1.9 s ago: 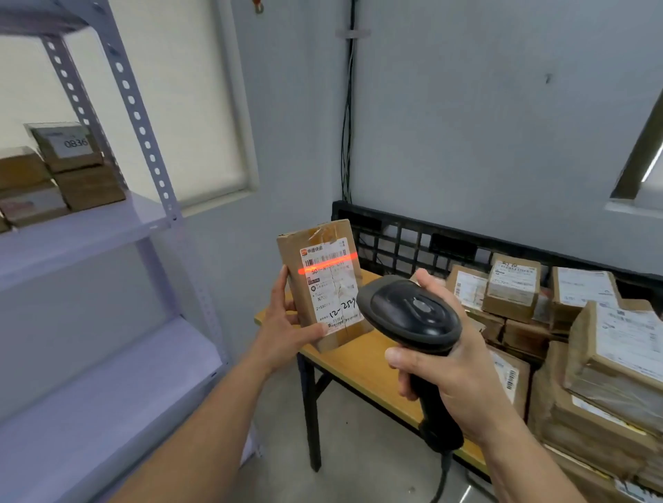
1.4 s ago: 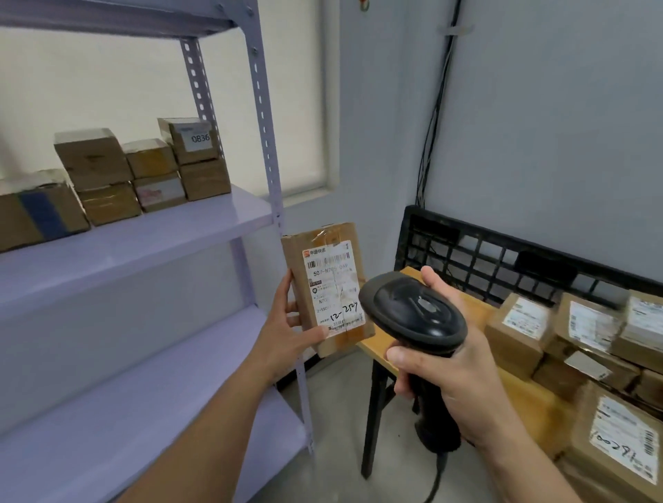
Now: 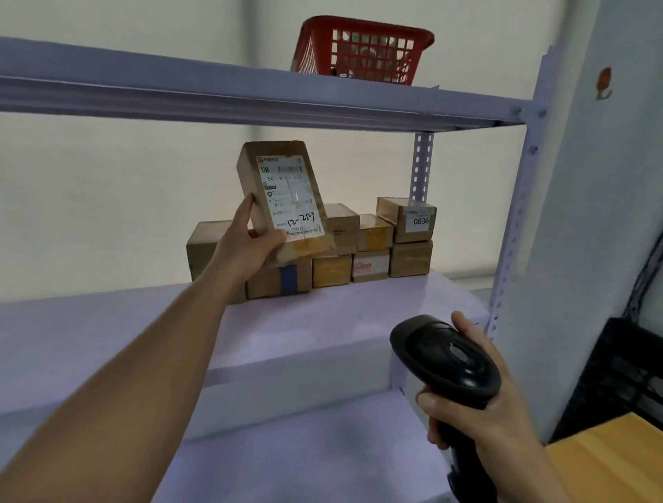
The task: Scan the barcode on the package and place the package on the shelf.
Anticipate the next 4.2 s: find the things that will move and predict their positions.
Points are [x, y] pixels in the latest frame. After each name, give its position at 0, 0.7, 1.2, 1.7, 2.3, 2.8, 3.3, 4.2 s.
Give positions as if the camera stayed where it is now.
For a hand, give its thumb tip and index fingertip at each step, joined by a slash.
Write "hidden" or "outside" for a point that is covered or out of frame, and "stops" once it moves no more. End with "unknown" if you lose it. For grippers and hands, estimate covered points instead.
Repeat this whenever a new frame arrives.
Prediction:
black handheld barcode scanner: [452, 384] [436, 358] [450, 366] [561, 459] outside hidden hidden hidden
cardboard box with orange tape, label marked 12-2159: [285, 201] [291, 229] stops
left hand: [283, 232]/[254, 193] [300, 228]/[277, 208] [290, 238]/[261, 203] [397, 353]/[376, 318] outside outside outside outside
right hand: [416, 413]/[443, 321] [407, 390]/[428, 306] [421, 390]/[450, 313] [511, 481]/[552, 376] outside unknown

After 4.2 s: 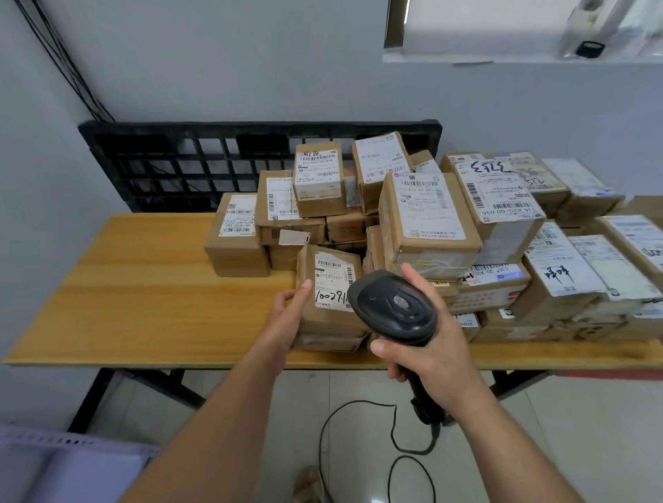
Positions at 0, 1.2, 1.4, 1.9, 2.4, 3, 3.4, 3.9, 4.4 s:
black handheld barcode scanner: [401, 327] [364, 432] [340, 464] outside hidden hidden hidden hidden hidden
cardboard box, label marked 100291: [329, 294] [217, 316] [184, 338] outside hidden hidden hidden hidden hidden
left hand: [308, 282]/[305, 292] [233, 375]/[160, 301] [204, 393]/[119, 319] [69, 485]/outside unknown
right hand: [371, 351]/[399, 263] [316, 495]/[334, 309] outside/[302, 324] outside/[127, 393] unknown

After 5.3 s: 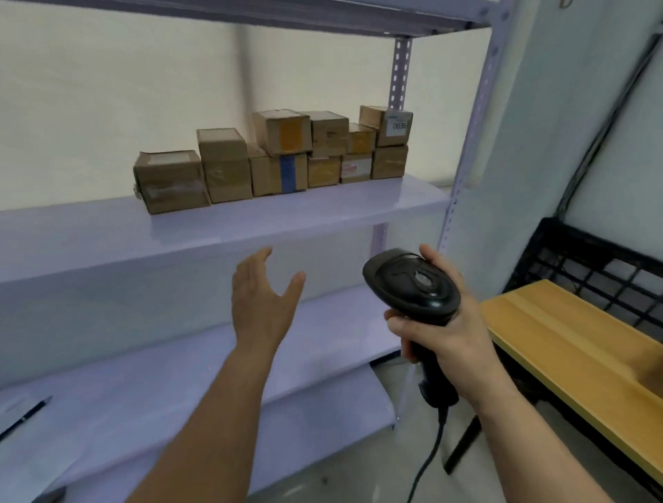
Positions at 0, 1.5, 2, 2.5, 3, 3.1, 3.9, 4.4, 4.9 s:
black handheld barcode scanner: [418, 308] outside outside outside hidden hidden outside outside [572, 438]
cardboard box, label with purple logo: outside outside outside outside outside outside outside outside [419, 320]
left hand: [301, 271]/[270, 246] outside outside outside outside outside outside [658, 447]/[585, 349] [403, 360]/[361, 293]
right hand: [387, 326]/[416, 248] outside outside outside unknown

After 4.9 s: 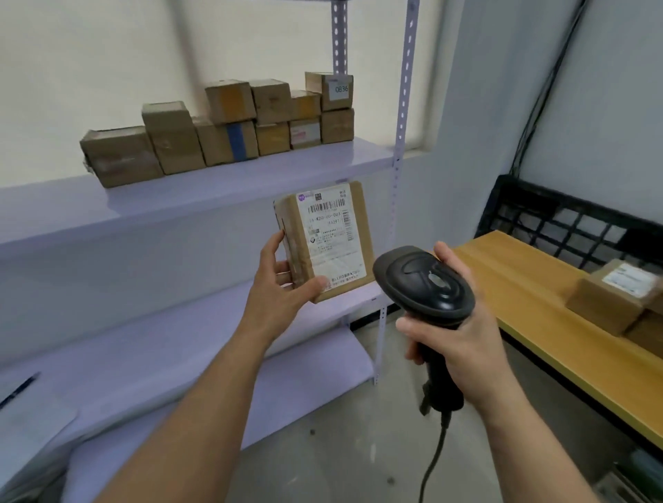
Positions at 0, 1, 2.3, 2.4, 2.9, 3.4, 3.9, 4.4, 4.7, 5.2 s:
black handheld barcode scanner: [430, 308] [261, 207] [190, 175] [191, 175] [209, 178] [285, 199] [465, 279] [656, 352] outside outside
cardboard box, label with purple logo: [325, 241] [84, 117] [84, 101] [87, 103] [84, 102] [84, 100] hidden hidden hidden hidden
left hand: [323, 280]/[287, 230] [99, 157]/[46, 124] [102, 113]/[81, 88] [102, 113]/[80, 89] [100, 110]/[51, 76] [233, 172]/[209, 142] [400, 264]/[380, 233] [553, 319]/[530, 281] [616, 320]/[595, 284] [599, 267]/[584, 249]
right hand: [393, 327]/[432, 244] [240, 228]/[251, 158] [180, 195]/[184, 135] [181, 194]/[184, 135] [194, 193]/[207, 136] [268, 217]/[283, 152] [432, 292]/[475, 224] [601, 356]/outside outside [641, 296]/outside

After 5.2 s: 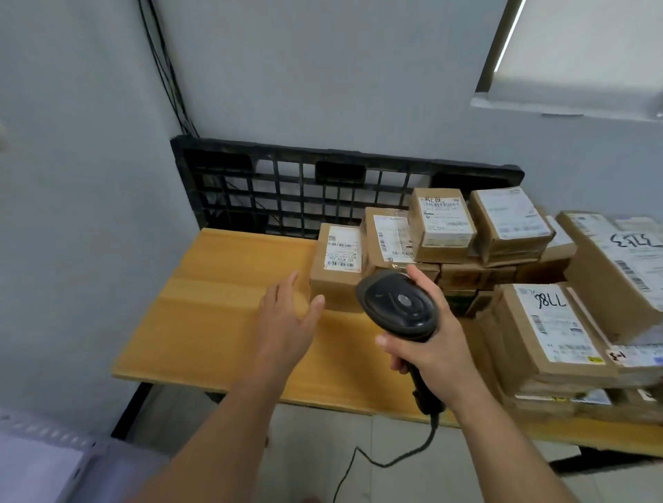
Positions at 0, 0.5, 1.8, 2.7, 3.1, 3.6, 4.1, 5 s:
black handheld barcode scanner: [404, 323] [369, 298] [375, 332] [434, 410] outside outside hidden hidden
cardboard box, label with QR code and blue dots: [339, 264] [340, 260] [299, 287] [289, 332] [211, 399] outside hidden hidden
left hand: [319, 293]/[293, 267] [322, 261]/[312, 252] [304, 332]/[259, 280] [296, 395]/[229, 330] [230, 467]/[133, 400] outside unknown
right hand: [375, 343]/[405, 266] [347, 316]/[368, 261] [350, 351]/[361, 283] [401, 464]/[404, 323] outside/[332, 410] outside unknown

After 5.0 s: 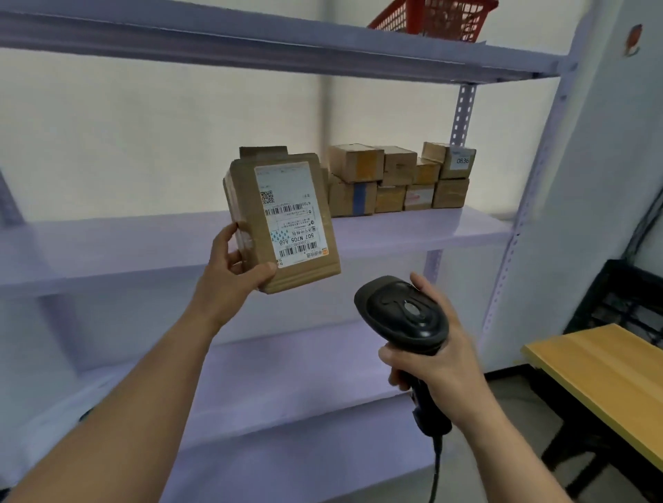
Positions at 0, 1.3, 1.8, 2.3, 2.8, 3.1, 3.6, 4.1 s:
black handheld barcode scanner: [409, 335] [235, 234] [249, 235] [325, 278] [534, 393] outside outside outside
cardboard box, label with QR code and blue dots: [283, 221] [194, 196] [194, 193] [196, 194] hidden hidden hidden hidden
left hand: [279, 265]/[246, 221] [198, 199]/[188, 181] [203, 198]/[169, 163] [276, 262]/[268, 244] [455, 349]/[442, 322] [569, 408]/[550, 374] outside outside
right hand: [380, 355]/[407, 275] [223, 250]/[235, 196] [236, 249]/[250, 196] [302, 293]/[329, 234] [491, 401]/[542, 335] [641, 485]/outside outside outside

